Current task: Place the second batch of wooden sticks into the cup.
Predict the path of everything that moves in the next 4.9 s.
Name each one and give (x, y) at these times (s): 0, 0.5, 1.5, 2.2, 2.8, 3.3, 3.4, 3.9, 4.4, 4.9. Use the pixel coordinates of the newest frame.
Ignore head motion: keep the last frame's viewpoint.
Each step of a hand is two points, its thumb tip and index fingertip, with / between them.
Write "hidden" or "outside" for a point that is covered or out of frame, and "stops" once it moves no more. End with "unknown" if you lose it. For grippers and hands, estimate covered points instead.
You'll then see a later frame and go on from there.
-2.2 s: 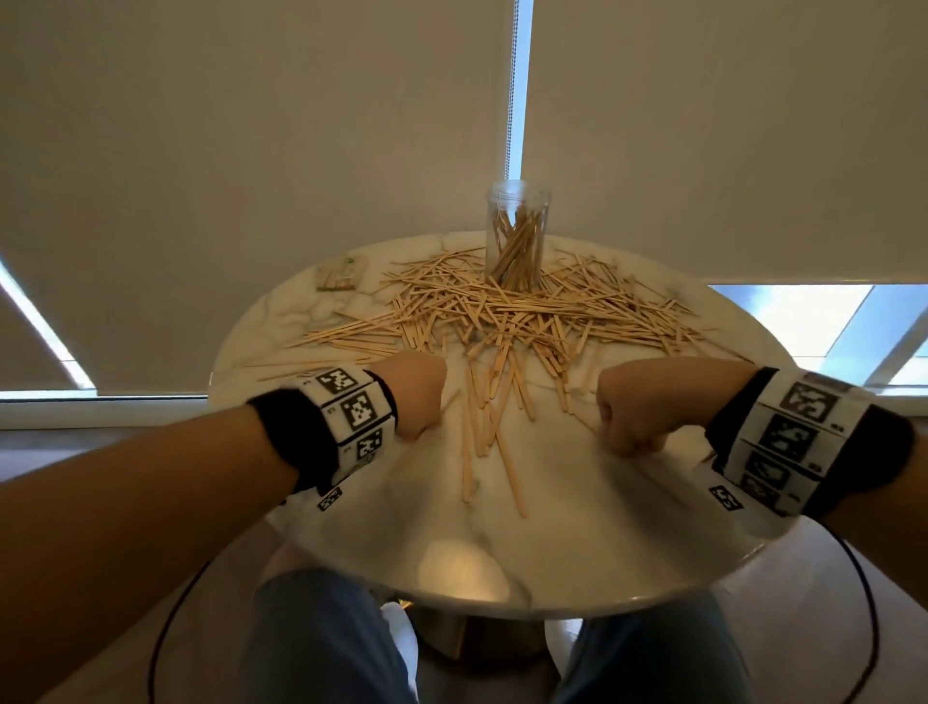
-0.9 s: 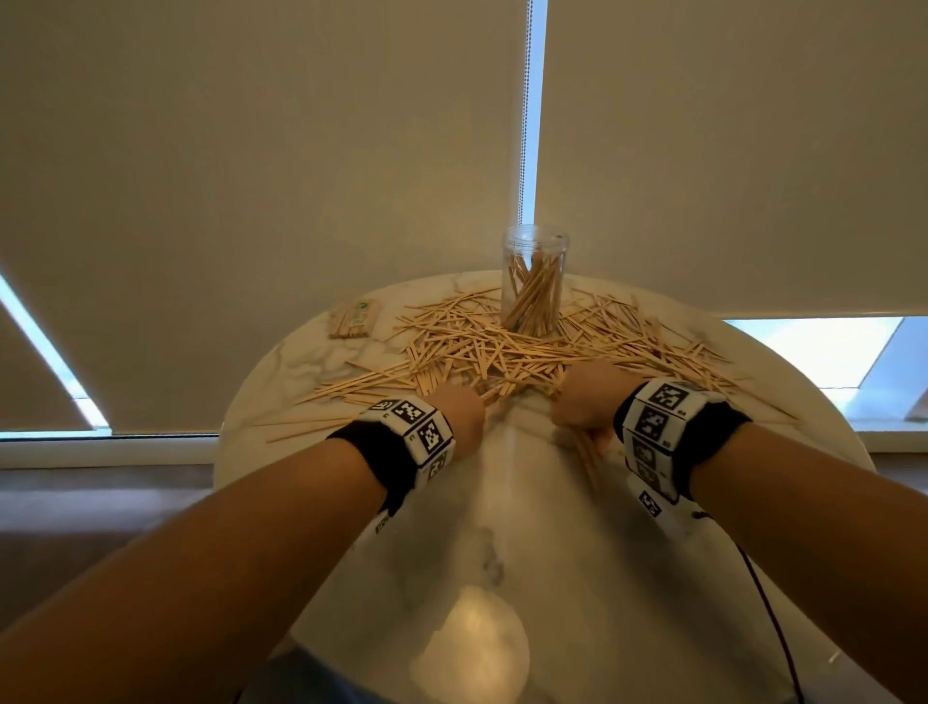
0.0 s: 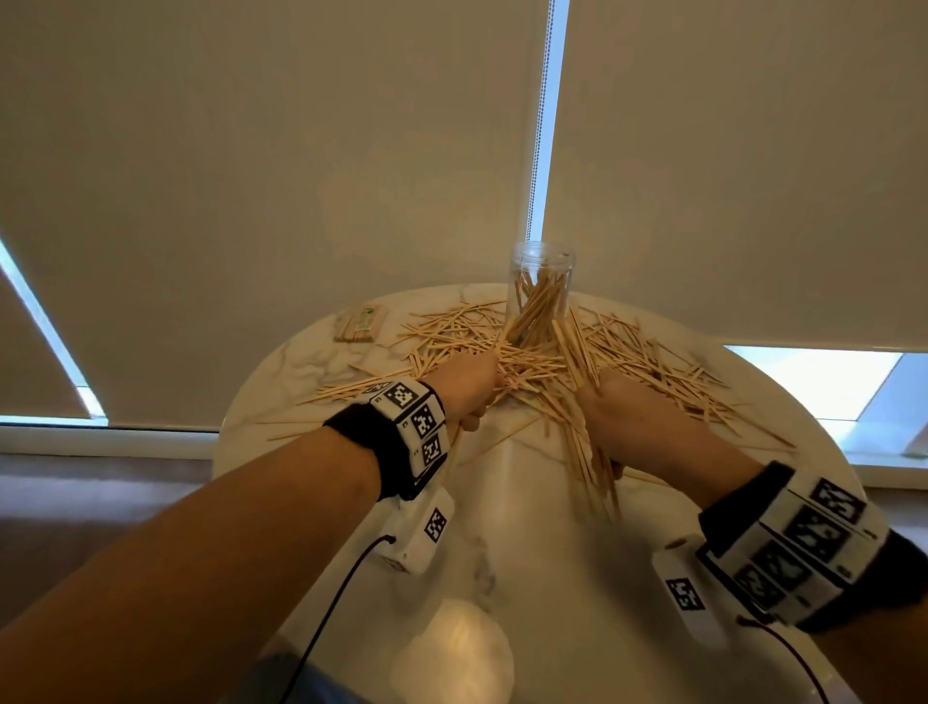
bundle of wooden sticks: (586, 406) (489, 353) (494, 250) (567, 287) (575, 290) (571, 276) (574, 283) (576, 281) (563, 285) (562, 236)
left hand: (490, 360)/(502, 386) (498, 318)/(511, 352) (512, 228)/(502, 262) (590, 305)/(566, 317) (590, 293)/(559, 226) (558, 231)/(578, 262) (569, 244)/(572, 271) (582, 243)/(568, 276) (542, 255)/(552, 279) (558, 278)/(497, 251)
right hand: (582, 388)/(583, 420) (493, 365)/(504, 369) (529, 305)/(531, 290) (596, 215)/(580, 246) (574, 261)/(583, 298) (594, 230)/(595, 278) (596, 239)/(600, 291) (589, 240)/(592, 288) (592, 247)/(599, 290) (576, 205)/(590, 219)

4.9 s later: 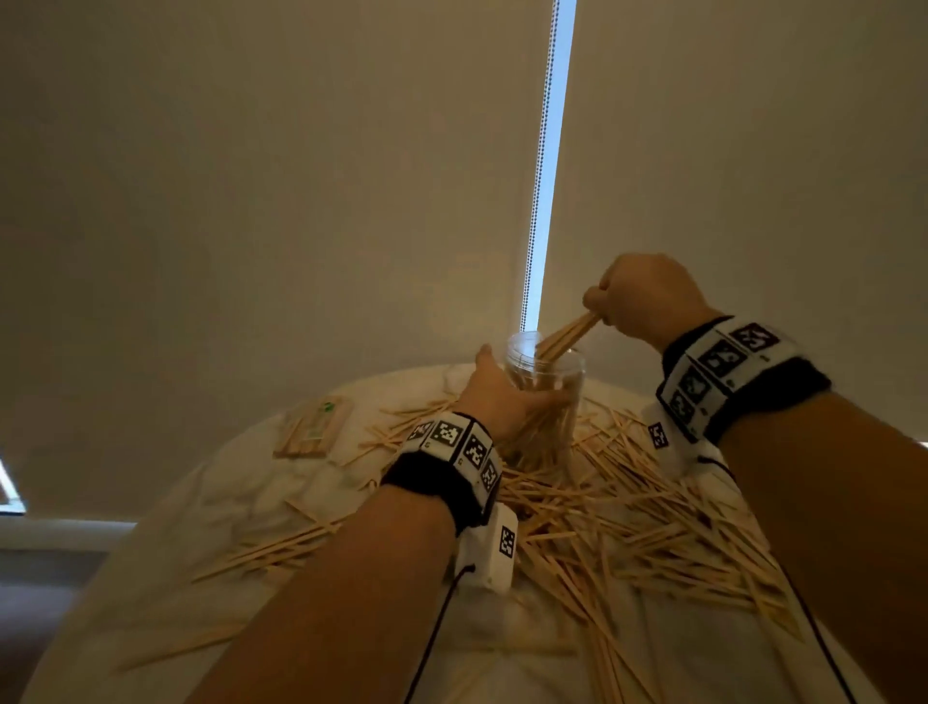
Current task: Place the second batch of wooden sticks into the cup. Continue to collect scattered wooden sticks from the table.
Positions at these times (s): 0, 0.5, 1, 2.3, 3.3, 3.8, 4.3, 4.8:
bundle of wooden sticks: (571, 332) (555, 374) (554, 406) hidden hidden hidden hidden hidden
bundle of wooden sticks: hidden hidden hidden hidden (587, 480) (564, 428) (530, 434) (525, 394)
left hand: (569, 394)/(487, 346) (554, 399)/(514, 361) (548, 406)/(516, 370) (403, 577)/(381, 566) (406, 561)/(397, 575) (423, 447)/(427, 473) (451, 380)/(468, 397) (437, 410)/(466, 417)
right hand: (590, 294)/(608, 313) (539, 350)/(563, 340) (521, 331)/(537, 344) (555, 587)/(572, 545) (610, 512)/(601, 504) (583, 483)/(573, 514) (533, 472)/(521, 494) (516, 424)/(500, 451)

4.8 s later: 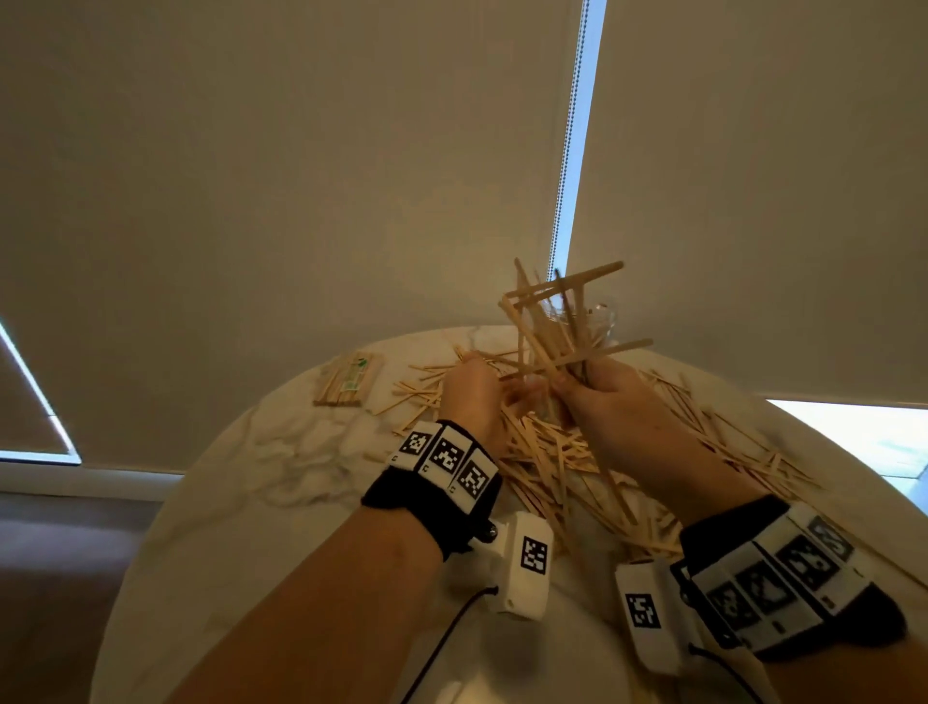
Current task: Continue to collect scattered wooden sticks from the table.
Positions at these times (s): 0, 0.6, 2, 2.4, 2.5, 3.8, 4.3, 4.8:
bundle of wooden sticks: (558, 341) (535, 414) (603, 338) (639, 350) (639, 348) (581, 323) (597, 359) (592, 383)
left hand: (471, 359)/(499, 366) (521, 378)/(538, 374) (642, 325)/(638, 355) (670, 370)/(641, 397) (665, 371)/(637, 396) (560, 274)/(567, 289) (570, 297)/(597, 308) (612, 319)/(612, 355)
right hand: (552, 365)/(536, 390) (528, 410)/(516, 416) (669, 260)/(647, 253) (675, 272)/(640, 270) (676, 268)/(640, 262) (595, 357)/(612, 393) (603, 371)/(617, 388) (593, 386)/(611, 383)

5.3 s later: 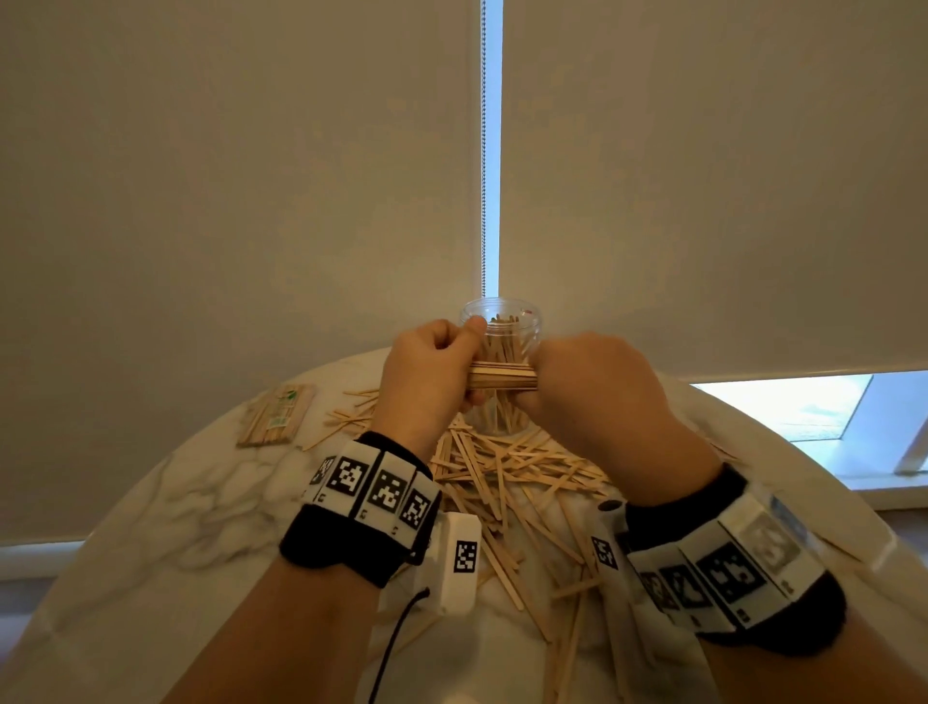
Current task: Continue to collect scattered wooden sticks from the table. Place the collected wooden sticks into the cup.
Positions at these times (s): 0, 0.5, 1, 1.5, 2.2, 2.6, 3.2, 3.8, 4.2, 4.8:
bundle of wooden sticks: (502, 377) (511, 377) (549, 322) (507, 343) (504, 368) hidden hidden hidden hidden hidden
left hand: (482, 315)/(482, 356) (488, 326)/(478, 393) (450, 320)/(483, 356) (539, 335)/(448, 302) (528, 354)/(466, 312) (512, 382)/(434, 357) (423, 608)/(418, 570) (416, 578)/(413, 554) (390, 548)/(382, 534) (401, 511)/(394, 525)
right hand: (510, 376)/(528, 376) (480, 401)/(516, 381) (562, 298)/(591, 353) (481, 321)/(517, 314) (483, 304)/(491, 312) (567, 354)/(583, 356) (616, 559)/(648, 526) (622, 551)/(636, 515) (612, 562)/(635, 560) (643, 557)/(650, 606)

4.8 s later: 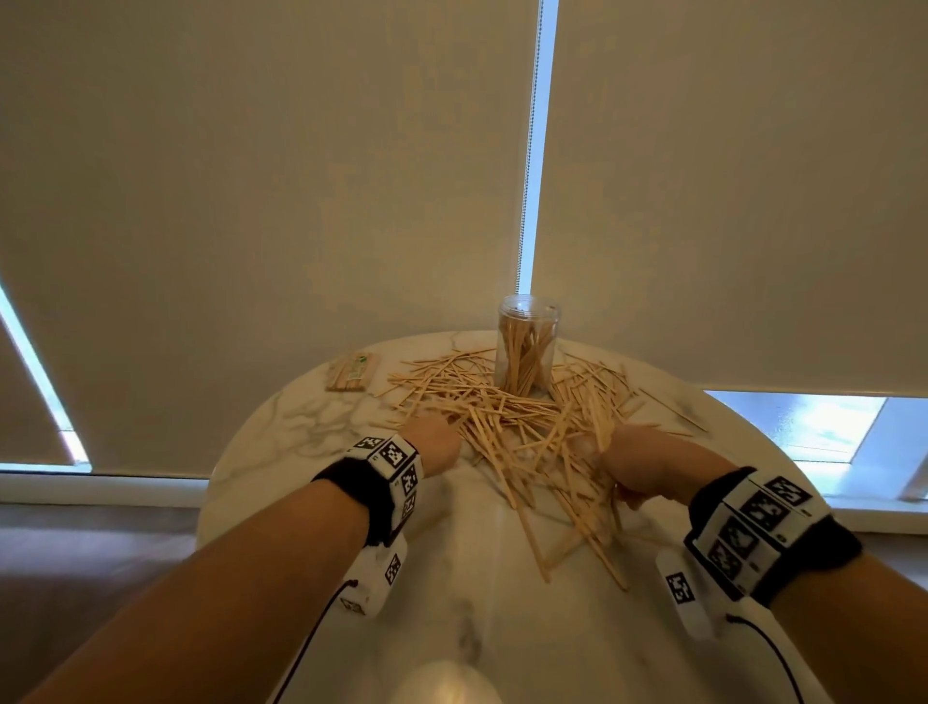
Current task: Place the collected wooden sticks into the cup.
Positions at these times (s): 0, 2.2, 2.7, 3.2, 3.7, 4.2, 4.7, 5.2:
bundle of wooden sticks: (605, 450) (442, 323) (451, 325) (510, 324) (468, 307) (497, 308) (477, 280) hidden
left hand: (452, 432)/(444, 445) (440, 274)/(452, 299) (475, 285)/(476, 308) (525, 295)/(538, 322) (471, 283)/(486, 297) (500, 271)/(521, 300) (484, 259)/(499, 280) (555, 339)/(560, 350)
right hand: (614, 468)/(614, 494) (493, 455)/(504, 463) (523, 375)/(522, 384) (513, 337)/(506, 341) (511, 326)/(510, 334) (521, 302)/(532, 281) (494, 380)/(496, 369) (532, 281)/(514, 301)

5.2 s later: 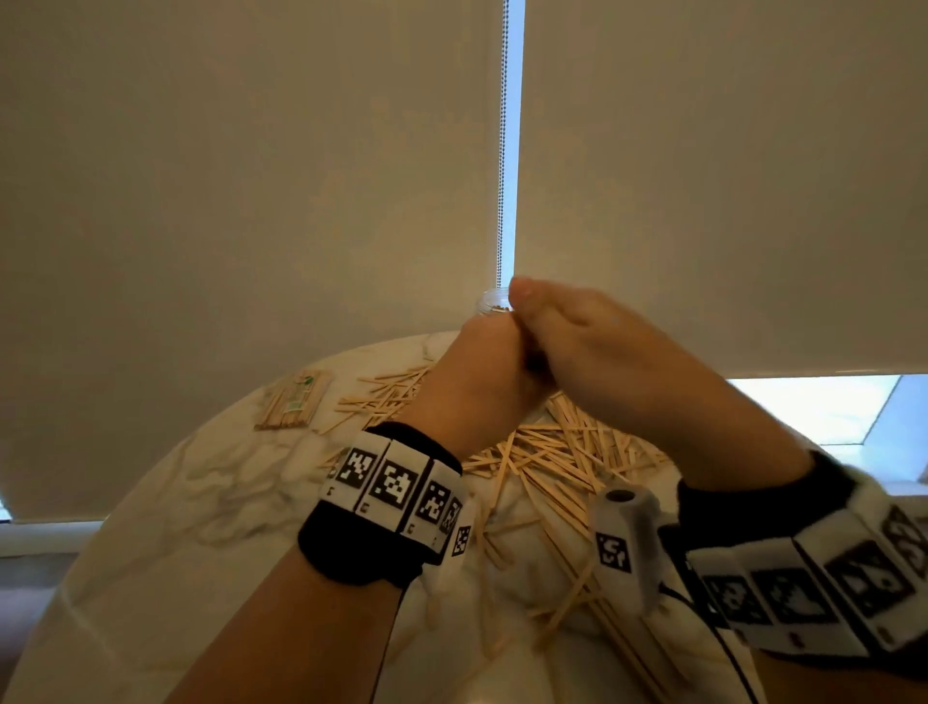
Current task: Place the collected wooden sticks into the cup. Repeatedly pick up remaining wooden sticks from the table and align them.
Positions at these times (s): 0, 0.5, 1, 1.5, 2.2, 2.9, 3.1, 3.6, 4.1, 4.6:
bundle of wooden sticks: hidden hidden hidden (522, 301) (533, 308) (513, 327) (531, 325) (573, 279) (521, 328) (520, 346)
left hand: (559, 354)/(568, 373) (576, 375)/(502, 232) (574, 375)/(522, 219) (423, 235)/(493, 272) (481, 262)/(528, 294) (507, 276)/(513, 305) (503, 262)/(511, 318) (468, 319)/(474, 335) (548, 339)/(485, 300) (537, 342)/(482, 303)
right hand: (521, 269)/(493, 301) (524, 299)/(521, 343) (519, 312)/(532, 348) (604, 216)/(592, 269) (564, 233)/(561, 271) (540, 276)/(561, 339) (557, 276)/(579, 349) (593, 254)/(591, 278) (513, 281)/(521, 277) (516, 293)/(527, 293)

